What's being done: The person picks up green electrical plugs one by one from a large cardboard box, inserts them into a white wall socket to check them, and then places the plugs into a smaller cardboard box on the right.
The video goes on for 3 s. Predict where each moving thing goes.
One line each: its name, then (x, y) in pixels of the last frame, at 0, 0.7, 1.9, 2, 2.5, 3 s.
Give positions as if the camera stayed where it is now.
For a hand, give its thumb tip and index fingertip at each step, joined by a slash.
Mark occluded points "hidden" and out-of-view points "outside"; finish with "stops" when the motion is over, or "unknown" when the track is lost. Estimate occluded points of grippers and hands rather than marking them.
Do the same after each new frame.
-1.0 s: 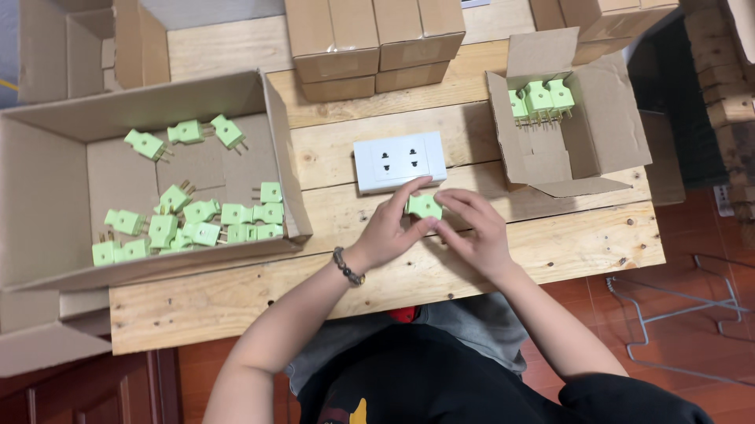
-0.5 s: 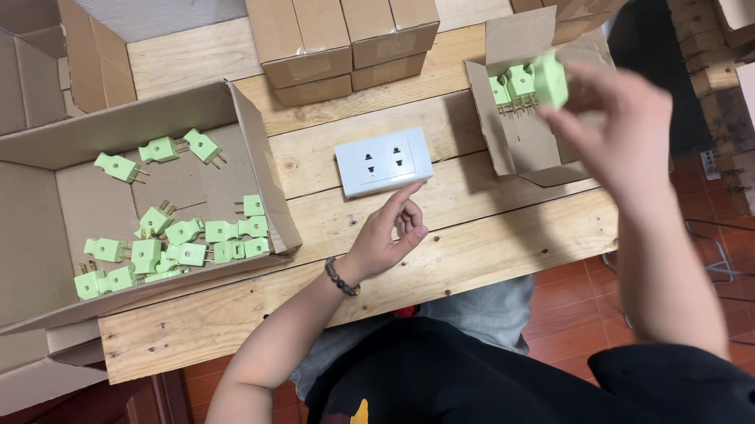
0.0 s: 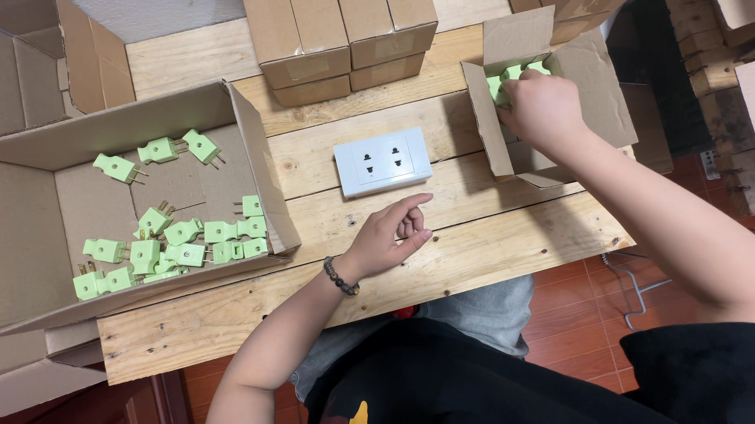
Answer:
left hand: (427, 235)/(430, 199) (430, 239)/(436, 217) (430, 239)/(438, 221) (429, 238)/(438, 222) (432, 237)/(439, 222) (478, 303)/(483, 263)
right hand: (503, 108)/(514, 101) (505, 104)/(516, 96) (547, 78)/(532, 66) (549, 79)/(530, 70) (563, 71)/(543, 59) (411, 227)/(404, 224)

